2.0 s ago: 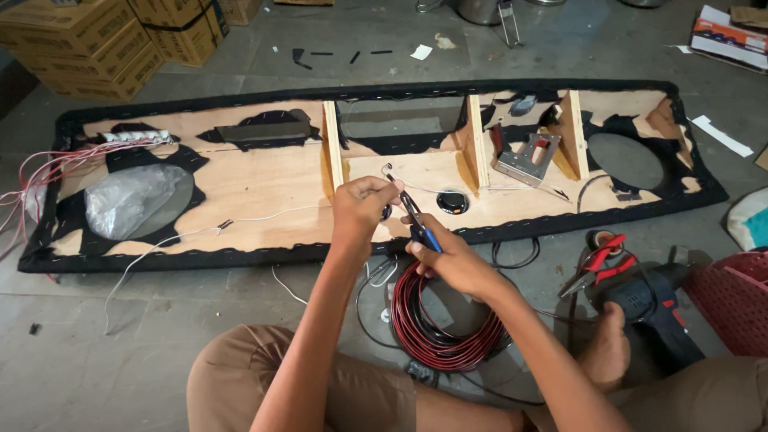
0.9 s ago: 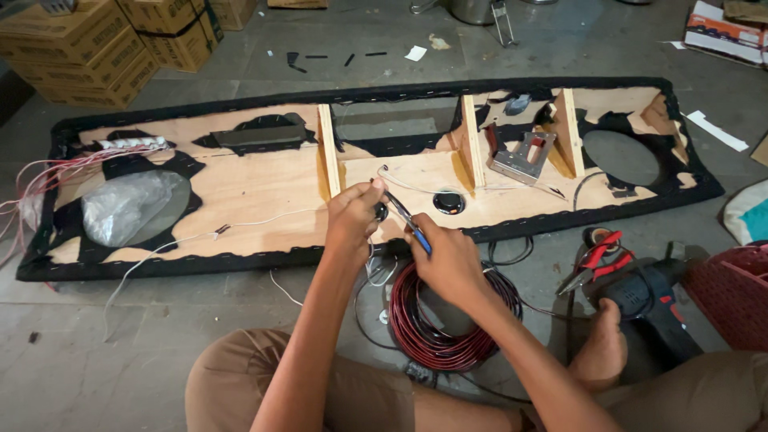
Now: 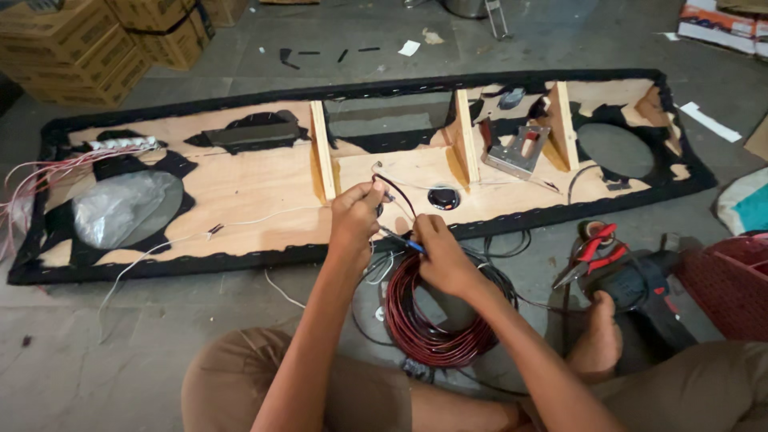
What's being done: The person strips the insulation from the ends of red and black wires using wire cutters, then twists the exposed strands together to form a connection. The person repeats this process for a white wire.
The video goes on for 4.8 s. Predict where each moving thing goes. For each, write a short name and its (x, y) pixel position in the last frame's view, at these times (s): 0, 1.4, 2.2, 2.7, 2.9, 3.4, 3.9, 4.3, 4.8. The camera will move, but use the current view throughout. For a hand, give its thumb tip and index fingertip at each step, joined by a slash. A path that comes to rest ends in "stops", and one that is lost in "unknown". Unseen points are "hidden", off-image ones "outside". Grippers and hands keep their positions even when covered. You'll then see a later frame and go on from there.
blue-handled wire cutters: (406, 241) (409, 228) (410, 227) (405, 226) (407, 225) (411, 225) (418, 222) (421, 222) (415, 217)
left hand: (380, 184)/(388, 197) (378, 180)/(384, 190) (380, 186)/(386, 191) (378, 184)/(383, 191) (378, 185)/(386, 191) (377, 185)/(382, 193) (386, 186)/(391, 193) (394, 192)/(397, 198) (391, 194)/(395, 201)
right hand: (427, 256)/(418, 233) (411, 244)/(398, 216) (410, 241)/(406, 223) (403, 238)/(395, 218) (409, 240)/(404, 223) (412, 236)/(409, 216) (420, 241)/(413, 212) (430, 239)/(420, 209) (421, 228)/(427, 220)

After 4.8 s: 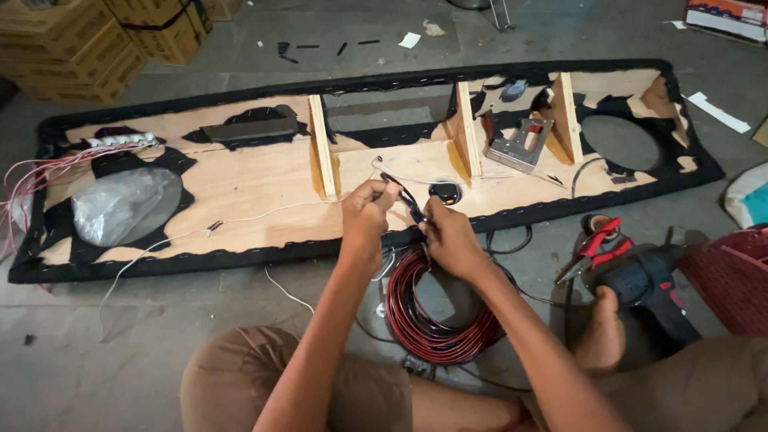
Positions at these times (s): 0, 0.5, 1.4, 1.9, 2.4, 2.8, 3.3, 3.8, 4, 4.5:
right hand: (423, 224)/(429, 216) (421, 223)/(431, 205) (420, 229)/(423, 221) (419, 228)/(422, 222) (422, 230)/(421, 228) (415, 234)/(437, 230) (424, 228)/(434, 217) (437, 228)/(426, 197) (432, 219)/(438, 208) (434, 224)/(432, 195)

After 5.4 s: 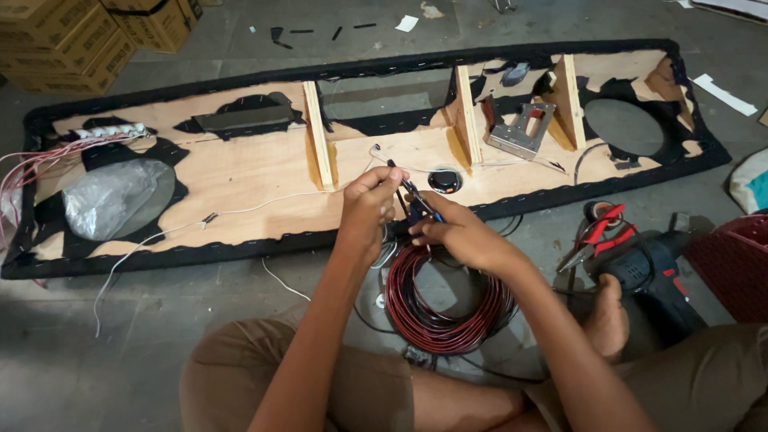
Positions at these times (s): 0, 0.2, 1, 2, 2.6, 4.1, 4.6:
right hand: (425, 226)/(411, 194) (424, 229)/(407, 199) (422, 224)/(404, 209) (410, 225)/(414, 236) (416, 218)/(424, 212) (415, 233)/(406, 213) (416, 238)/(405, 214)

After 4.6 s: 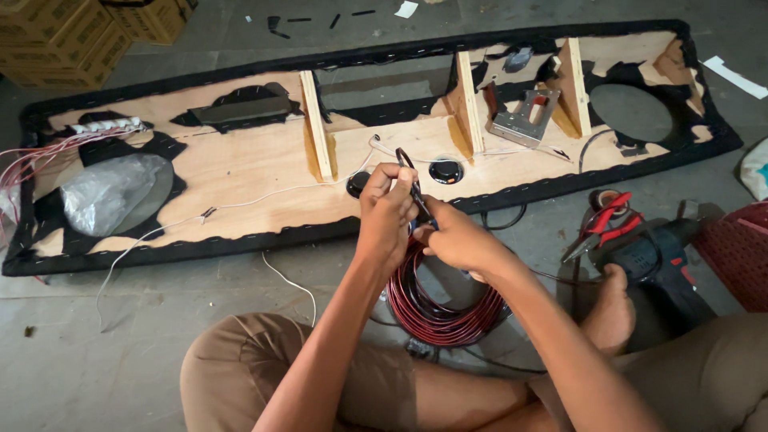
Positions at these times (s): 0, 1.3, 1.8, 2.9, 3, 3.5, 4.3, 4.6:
blue-handled wire cutters: (424, 212) (423, 218) (421, 209) (426, 202) (430, 199) (434, 204) (434, 190) (444, 194)
red and black wire: (406, 160) (403, 165) (396, 166) (390, 171) (393, 171) (393, 182) (410, 139) (412, 149)
left hand: (406, 172)/(409, 180) (405, 171)/(405, 182) (396, 169)/(402, 177) (394, 169)/(396, 177) (397, 170)/(399, 178) (398, 183)/(396, 186) (429, 216)/(430, 215) (436, 227)/(427, 214)
right hand: (418, 231)/(407, 207) (412, 224)/(413, 230) (413, 221)/(416, 220) (445, 217)/(421, 180) (454, 215)/(422, 178) (458, 223)/(440, 169) (437, 213)/(432, 217) (446, 217)/(442, 230)

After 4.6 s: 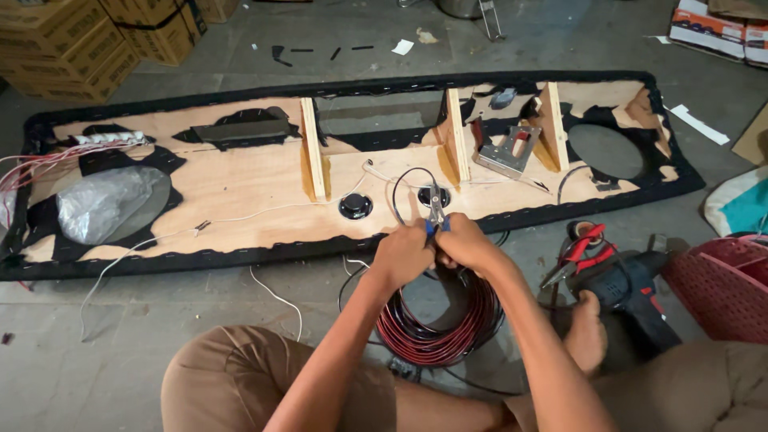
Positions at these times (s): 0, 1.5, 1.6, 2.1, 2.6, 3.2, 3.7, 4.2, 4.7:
blue-handled wire cutters: (437, 217) (546, 229) (545, 240) (552, 249) stops
red and black wire: (408, 174) (391, 217) (388, 216) (427, 202) (419, 207) (414, 219) (419, 221) (415, 221) (403, 229)
left hand: (427, 248)/(420, 236) (335, 181)/(340, 169) (360, 186)/(354, 164) (427, 213)/(422, 198) (417, 200)/(421, 205) (410, 209)/(418, 212) (418, 213)/(413, 217) (410, 216)/(414, 218) (400, 220)/(408, 232)
right hand: (438, 239)/(434, 252) (536, 205)/(552, 212) (537, 207)/(557, 206) (428, 210)/(429, 195) (422, 207)/(424, 200) (418, 215)/(424, 208) (424, 231)/(426, 218) (417, 230)/(420, 230) (409, 235)/(408, 228)

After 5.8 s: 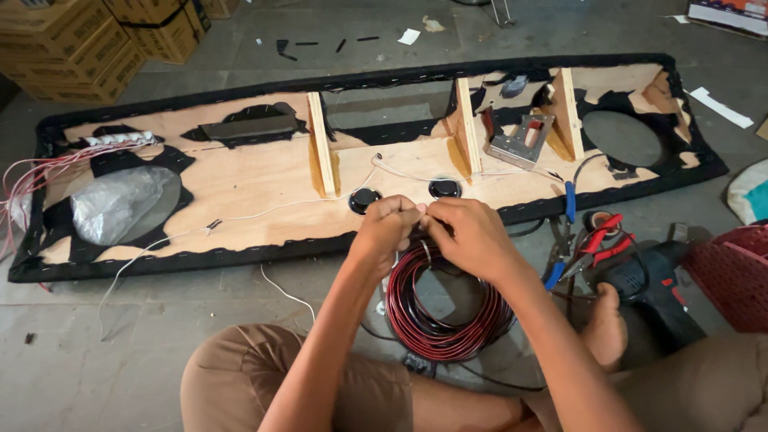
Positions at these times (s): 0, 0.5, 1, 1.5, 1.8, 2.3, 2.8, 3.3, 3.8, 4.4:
red and black wire: (424, 216) (405, 222) (415, 217) (424, 218) (424, 216) (404, 225) (408, 223) (408, 222) (410, 216) (410, 209)
left hand: (420, 207)/(416, 218) (400, 210)/(399, 219) (411, 203)/(413, 212) (423, 210)/(420, 220) (425, 207)/(422, 225) (402, 213)/(402, 224) (403, 212)/(398, 219) (407, 203)/(413, 212) (409, 198)/(418, 212) (407, 206)/(411, 207)
right hand: (427, 220)/(430, 220) (407, 229)/(415, 230) (410, 227)/(416, 224) (429, 227)/(430, 222) (428, 222)/(430, 222) (410, 233)/(413, 234) (403, 239)/(413, 235) (408, 232)/(415, 233) (418, 209)/(419, 209) (417, 208)/(416, 205)

